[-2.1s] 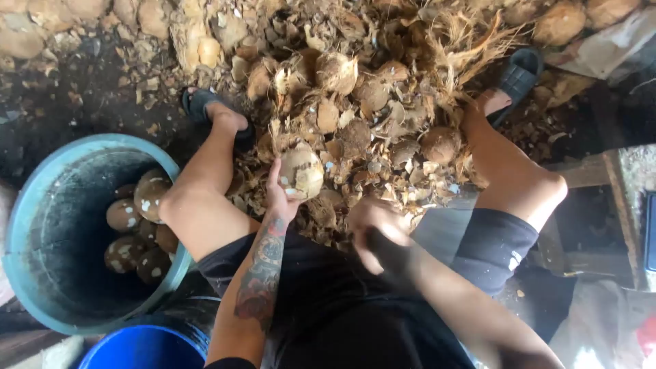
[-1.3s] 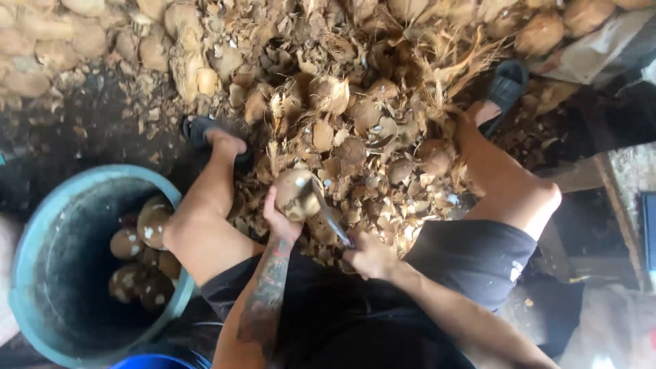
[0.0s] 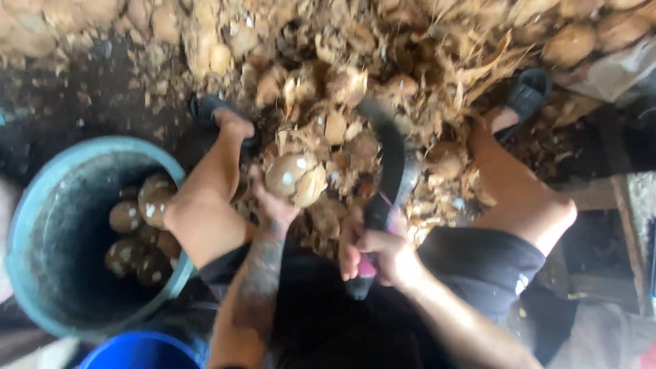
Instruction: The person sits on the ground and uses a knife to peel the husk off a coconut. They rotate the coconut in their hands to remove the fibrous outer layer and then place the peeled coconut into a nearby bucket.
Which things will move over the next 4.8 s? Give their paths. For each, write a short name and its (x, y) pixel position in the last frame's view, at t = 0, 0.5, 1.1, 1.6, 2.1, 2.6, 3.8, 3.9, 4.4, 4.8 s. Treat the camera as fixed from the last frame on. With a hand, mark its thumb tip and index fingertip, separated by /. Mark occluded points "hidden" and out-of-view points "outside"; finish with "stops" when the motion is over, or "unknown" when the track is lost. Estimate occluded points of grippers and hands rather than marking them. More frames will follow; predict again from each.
curved machete knife: (390, 174) (477, 348) (469, 325) (450, 222) (376, 219) (354, 204) (453, 235) (453, 277) (405, 217) (369, 201)
smooth coconut with white spots: (295, 179) (304, 188) (307, 187) (308, 189) (311, 190) (309, 188) (309, 196) (307, 195) (301, 189) (307, 185)
left hand: (254, 166)/(278, 150) (283, 175)/(303, 173) (288, 170)/(297, 171) (300, 174)/(302, 172) (300, 173)/(303, 172) (279, 173)/(295, 167) (289, 171)/(303, 174) (282, 172)/(300, 174) (276, 167)/(292, 171) (276, 170)/(297, 165)
right hand: (354, 245)/(367, 233) (382, 275)/(381, 279) (374, 256)/(378, 262) (375, 246)/(381, 246) (368, 265)/(376, 263) (354, 251)/(361, 257) (386, 243)/(386, 244) (361, 265)/(367, 265) (364, 255)/(366, 257) (362, 252)/(367, 262)

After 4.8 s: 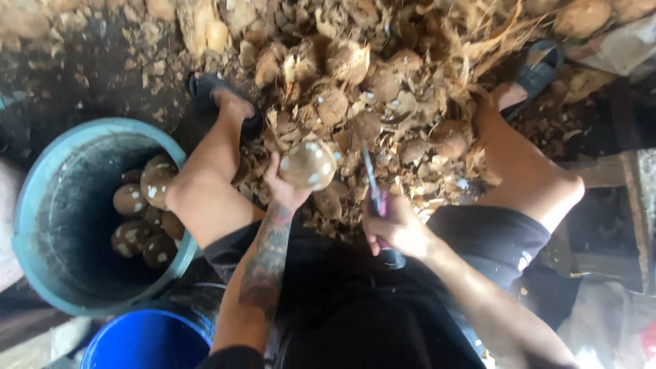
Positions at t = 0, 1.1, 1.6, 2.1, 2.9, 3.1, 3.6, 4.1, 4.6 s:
curved machete knife: (371, 179) (437, 175) (346, 177) (371, 164) (361, 189) (342, 174) (335, 194) (339, 181) (349, 180)
smooth coconut with white spots: (309, 166) (298, 156) (303, 161) (301, 164) (311, 164) (310, 165) (314, 165) (318, 173) (320, 178)
left hand: (276, 150)/(298, 146) (264, 143)/(283, 139) (272, 144)/(293, 145) (263, 148)/(291, 137) (296, 159)/(298, 147) (304, 156)/(297, 141) (300, 150)/(297, 144) (313, 154)/(308, 151) (316, 161)/(313, 154)
right hand: (365, 230)/(369, 240) (366, 227)/(363, 219) (350, 221)/(351, 201) (358, 190)/(362, 191) (351, 204)/(355, 213) (346, 216)/(349, 195) (345, 222)/(348, 198) (350, 222)/(350, 206) (357, 216)/(357, 205)

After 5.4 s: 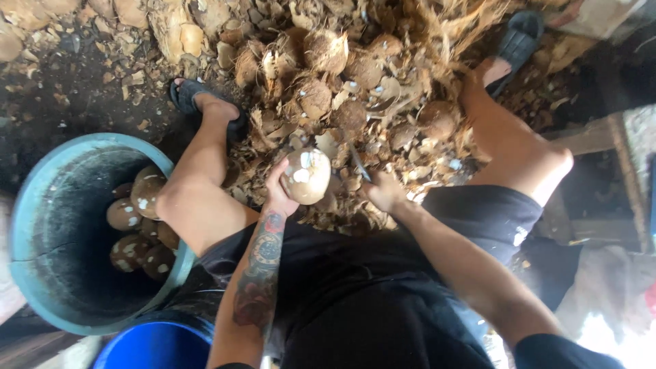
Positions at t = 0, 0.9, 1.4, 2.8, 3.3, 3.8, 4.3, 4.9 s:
curved machete knife: (360, 166) (372, 145) (369, 160) (374, 161) stops
smooth coconut with white spots: (306, 175) (295, 165) (299, 166) (121, 276) (148, 264) stops
left hand: (285, 160)/(297, 156) (270, 150)/(290, 149) (282, 153)/(294, 158) (87, 265)/(144, 254) (109, 263)/(152, 270) (201, 104)/(214, 107) (381, 107)/(377, 112) (380, 96)/(371, 101)
right hand: (359, 196)/(360, 195) (360, 175)/(369, 167) (363, 192)/(380, 174) (174, 262)/(150, 252) (184, 233)/(176, 227) (313, 82)/(306, 76) (476, 94)/(498, 75) (471, 115)/(483, 102)

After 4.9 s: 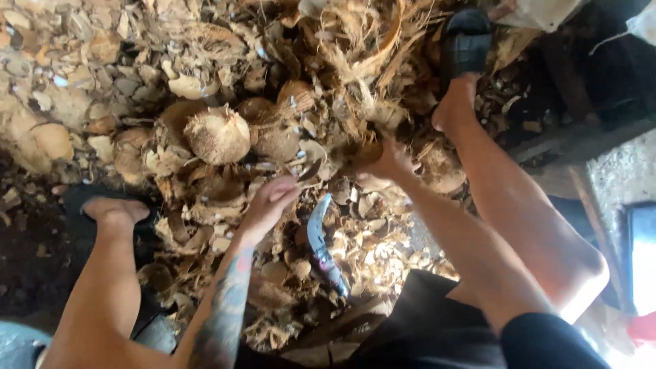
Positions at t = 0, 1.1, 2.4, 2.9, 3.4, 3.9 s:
curved machete knife: (319, 241) (319, 241) (337, 223) (276, 280) (260, 315) (269, 288)
round brown hairy coconut: (370, 159) (346, 197) (191, 295) (210, 286) (207, 294) (209, 274)
oblong coconut with rough husk: (443, 167) (406, 157) (324, 184) stops
left hand: (303, 186)/(298, 179) (344, 210)/(342, 178) (137, 293)/(169, 258) (160, 285)/(192, 257) (159, 289)/(175, 266) (165, 283)/(183, 259)
right hand: (419, 139)/(430, 117) (407, 142)/(430, 106) (338, 246)/(353, 218) (310, 282)/(315, 287) (292, 318)/(298, 324) (294, 297)/(298, 292)

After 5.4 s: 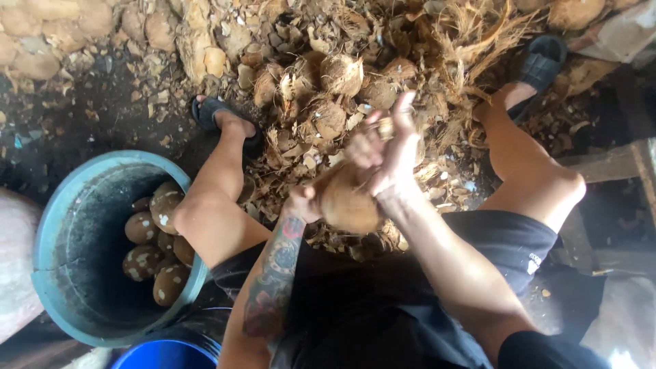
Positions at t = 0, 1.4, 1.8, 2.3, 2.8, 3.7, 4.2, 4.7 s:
round brown hairy coconut: (348, 199) (331, 197) (341, 200) (346, 205) (338, 193) (303, 189) (298, 166) (277, 152)
left hand: (332, 196)/(346, 169) (307, 187)/(329, 168) (346, 208)/(340, 172) (359, 220)/(343, 171) (311, 176)/(335, 173) (281, 171)/(304, 165) (266, 159)/(287, 147) (248, 136)/(270, 129)
right hand: (412, 94)/(372, 118) (359, 165)/(357, 164) (358, 197)/(353, 175) (390, 166)/(384, 166) (409, 155)/(413, 161) (488, 95)/(504, 86) (453, 59)/(474, 48) (382, 213)/(392, 208)

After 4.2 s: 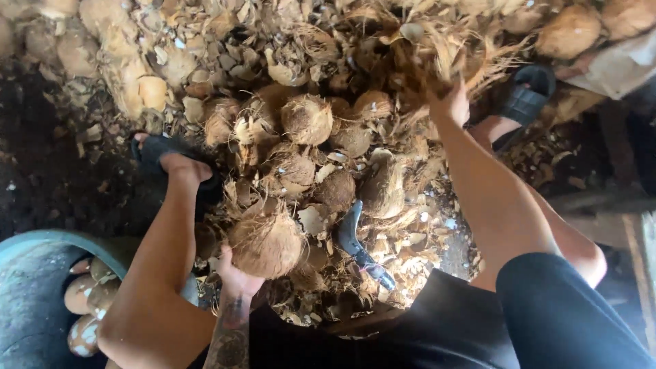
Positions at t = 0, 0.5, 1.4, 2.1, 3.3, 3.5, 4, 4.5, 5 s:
curved machete knife: (353, 243) (354, 237) (329, 305) outside outside outside (335, 368) outside outside
round brown hairy coconut: (264, 243) (238, 233) (259, 245) (276, 241) (278, 237) (272, 233) (273, 244) (269, 252) (277, 243)
left hand: (225, 244)/(251, 217) (199, 221)/(228, 205) (217, 245)/(250, 217) (255, 232)/(253, 217) (255, 236)/(255, 219) (251, 230)/(255, 218) (243, 238)/(258, 223) (239, 242)/(247, 228) (250, 240)/(259, 223)
right hand: (434, 86)/(457, 75) (363, 255)/(373, 244) (339, 306)/(339, 284) outside outside (338, 339)/(341, 358) (327, 341)/(329, 324) outside outside

